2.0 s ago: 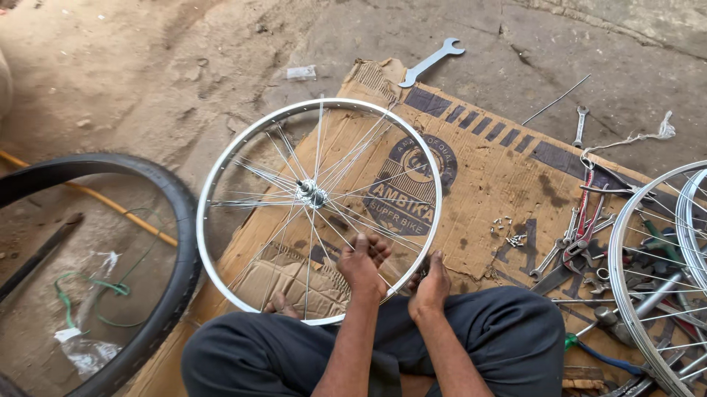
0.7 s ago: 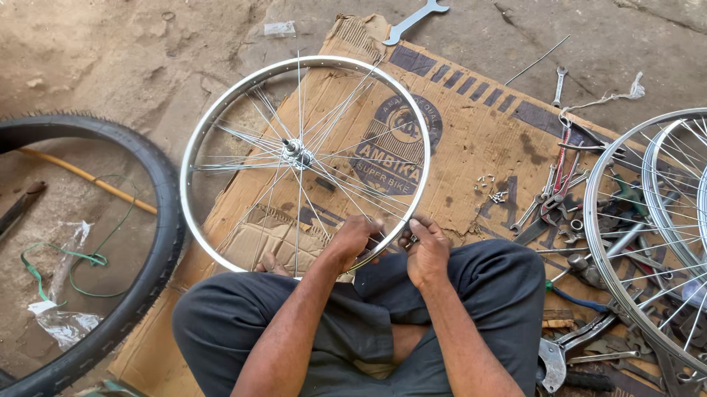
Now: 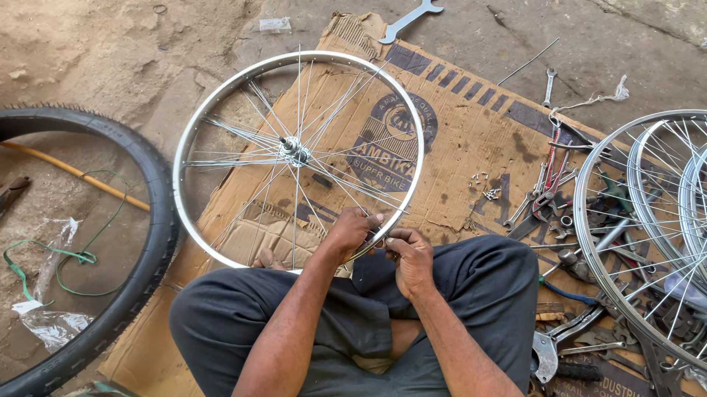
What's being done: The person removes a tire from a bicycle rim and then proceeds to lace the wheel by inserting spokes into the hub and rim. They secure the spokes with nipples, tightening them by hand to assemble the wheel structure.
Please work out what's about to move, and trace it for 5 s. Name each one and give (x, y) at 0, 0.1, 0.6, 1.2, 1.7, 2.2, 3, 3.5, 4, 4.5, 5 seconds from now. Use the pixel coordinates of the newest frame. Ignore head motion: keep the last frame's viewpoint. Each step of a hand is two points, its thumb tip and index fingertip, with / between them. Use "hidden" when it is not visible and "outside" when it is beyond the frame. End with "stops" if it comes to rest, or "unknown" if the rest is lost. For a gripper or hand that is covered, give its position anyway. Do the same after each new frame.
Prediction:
silver bicycle wheel rim with hub and spokes: (298, 159) (298, 158) (299, 156) (300, 156) (296, 156) (296, 153) (305, 160) (315, 173) (330, 164) (327, 153) (331, 146)
handful of small metal spoke nipples: (395, 256) (395, 255) (393, 250) hidden hidden hidden hidden (436, 217) (437, 221) (438, 225) (439, 228)
left hand: (383, 214)/(380, 227) (382, 213)/(381, 227) (383, 214)/(380, 226) (386, 216)/(383, 229) (384, 216)/(382, 230) (381, 214)/(380, 225) (369, 229)/(360, 229) (263, 158)/(259, 170) (303, 122)/(299, 130) (309, 107)/(274, 96) (375, 261)/(367, 228)
right hand: (390, 240)/(392, 235) (390, 238)/(392, 232) (396, 233)/(400, 223) (401, 225)/(391, 234) (393, 236)/(398, 223) (412, 213)/(401, 219) (414, 231)/(416, 227) (457, 189)/(436, 202) (430, 206)/(437, 207) (397, 232)/(402, 235) (440, 216)/(441, 211)

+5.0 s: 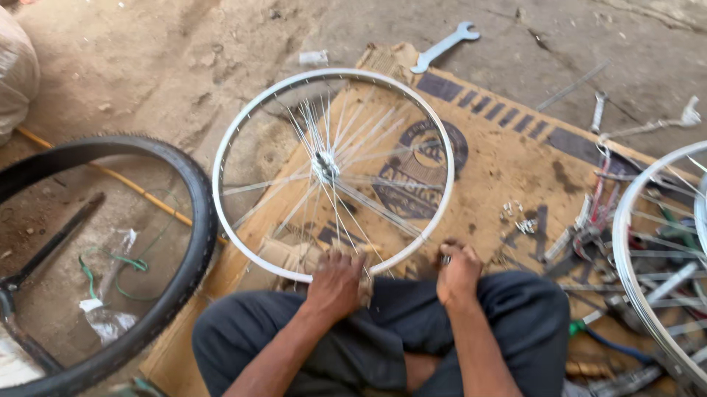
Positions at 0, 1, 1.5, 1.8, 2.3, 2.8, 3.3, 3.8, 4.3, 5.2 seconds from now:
silver bicycle wheel rim with hub and spokes: (331, 173) (327, 182) (325, 182) (319, 184) (321, 183) (317, 183) (321, 180) (317, 184) stops
handful of small metal spoke nipples: (446, 259) (427, 264) (424, 261) (421, 263) (422, 264) (407, 282) hidden hidden hidden (388, 285)
left hand: (370, 289)/(363, 254) (383, 261)/(383, 258) (379, 258)/(377, 260) (384, 253)/(377, 256) (383, 259)/(381, 266) (377, 254)/(375, 260) (382, 251)/(379, 260) stops
right hand: (447, 246)/(448, 241) (433, 246)/(428, 240) (428, 243)/(426, 240) (425, 244)/(422, 244) (424, 244)/(422, 242) (405, 266)/(405, 259) (390, 267)/(392, 261) (389, 271)/(389, 267) (394, 261)/(395, 260) (397, 260)/(389, 255)

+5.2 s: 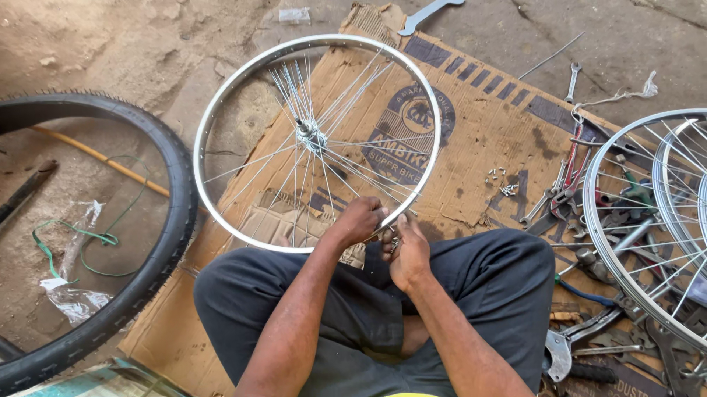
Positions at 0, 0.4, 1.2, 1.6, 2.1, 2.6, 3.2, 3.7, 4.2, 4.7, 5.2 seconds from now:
silver bicycle wheel rim with hub and spokes: (316, 141) (316, 141) (315, 141) (318, 146) (324, 147) (328, 149) (319, 150) (325, 156) (330, 149) (332, 152) (343, 151)
left hand: (388, 210)/(383, 220) (389, 210)/(383, 220) (388, 210)/(381, 218) (371, 224)/(363, 224) (371, 249)/(370, 244) (373, 191)/(367, 196) (357, 170)/(341, 165) (363, 172)/(345, 155) (347, 164)/(340, 158) (349, 184)/(353, 187) (375, 235)/(371, 244)
right hand: (402, 219)/(393, 214) (396, 224)/(395, 212) (407, 219)/(400, 224) (388, 256)/(391, 250) (396, 253)/(401, 248) (411, 235)/(408, 241) (362, 134)/(357, 136) (339, 124)/(332, 125) (434, 135)/(429, 141) (388, 232)/(386, 246) (427, 218)/(426, 229)

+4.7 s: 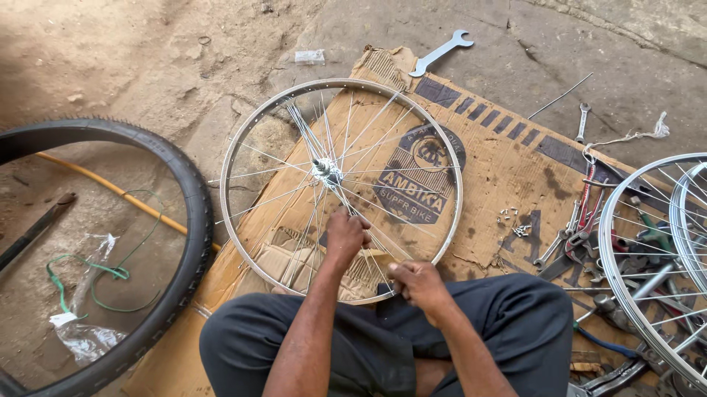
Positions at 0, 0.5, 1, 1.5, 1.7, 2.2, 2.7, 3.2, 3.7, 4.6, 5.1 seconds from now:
silver bicycle wheel rim with hub and spokes: (339, 186) (349, 184) (348, 177) (330, 179) (327, 179) (327, 180) (328, 180) (324, 178) stops
handful of small metal spoke nipples: hidden hidden (437, 258) (452, 201) (449, 226) (425, 259) (430, 260) hidden hidden hidden (395, 280)
left hand: (355, 218)/(359, 220) (379, 267)/(374, 276) (381, 270)/(379, 274) (387, 259)/(387, 263) (386, 251)/(386, 257) (376, 261)/(377, 254) (377, 247)/(376, 250) (387, 254)/(388, 254) stops
right hand: (393, 267)/(391, 281) (431, 252)/(430, 263) (442, 236)/(442, 248) (451, 186)/(450, 181) (457, 214)/(455, 209) (424, 252)/(427, 241) (435, 241)/(429, 239) (396, 274)/(395, 269) (393, 273)/(395, 268) (396, 264)/(391, 268) (398, 266)/(395, 257)

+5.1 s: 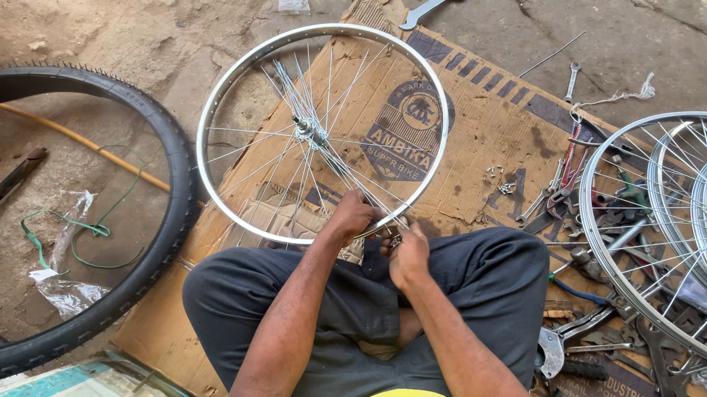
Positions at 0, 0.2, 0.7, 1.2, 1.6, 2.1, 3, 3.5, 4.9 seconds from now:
silver bicycle wheel rim with hub and spokes: (320, 133) (322, 133) (322, 135) (324, 132) (323, 144) (325, 148) (327, 146) (330, 142) (339, 142)
handful of small metal spoke nipples: (395, 240) (388, 247) (390, 245) (391, 248) (418, 236) (451, 221) (445, 217) hidden hidden
left hand: (385, 212)/(385, 213) (385, 213)/(385, 215) (382, 213)/(382, 212) (382, 213)/(381, 210) (362, 204)/(352, 199) (378, 202)/(375, 192) (401, 214)/(403, 216) (402, 214)/(403, 216) (411, 209)/(411, 217)
right hand: (399, 226)/(396, 217) (396, 225)/(388, 218) (398, 227)/(389, 225) (393, 227)/(390, 224) (416, 221)/(419, 216) (461, 203)/(463, 199) (452, 200)/(452, 195) (424, 225)/(425, 221) (426, 235)/(426, 227)

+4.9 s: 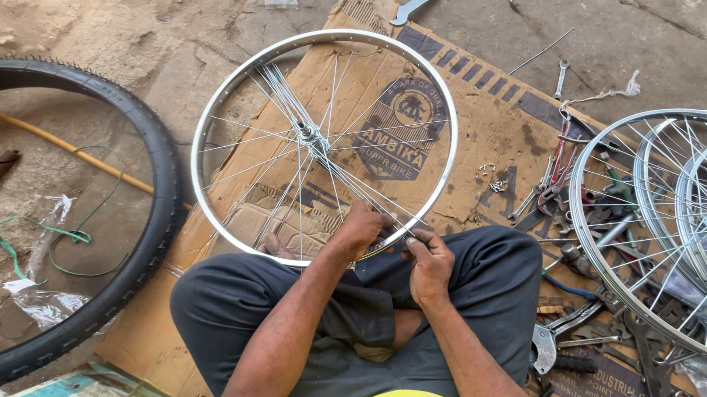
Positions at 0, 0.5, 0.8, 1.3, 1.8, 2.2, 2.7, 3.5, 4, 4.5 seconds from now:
left hand: (396, 214)/(396, 222) (397, 212)/(398, 221) (399, 212)/(399, 221) (399, 213)/(400, 223) (401, 214)/(401, 224) (400, 215)/(401, 223) (398, 215)/(399, 220) (401, 220)/(397, 225) (377, 198)/(369, 193) (316, 173)/(303, 169)
right hand: (411, 240)/(411, 232) (410, 238)/(410, 231) (413, 239)/(412, 233) (412, 239)/(412, 232) (418, 234)/(414, 226) (424, 230)/(415, 226) (413, 233)/(416, 220) (414, 237)/(418, 227) (429, 218)/(423, 216) (376, 152)/(374, 146)

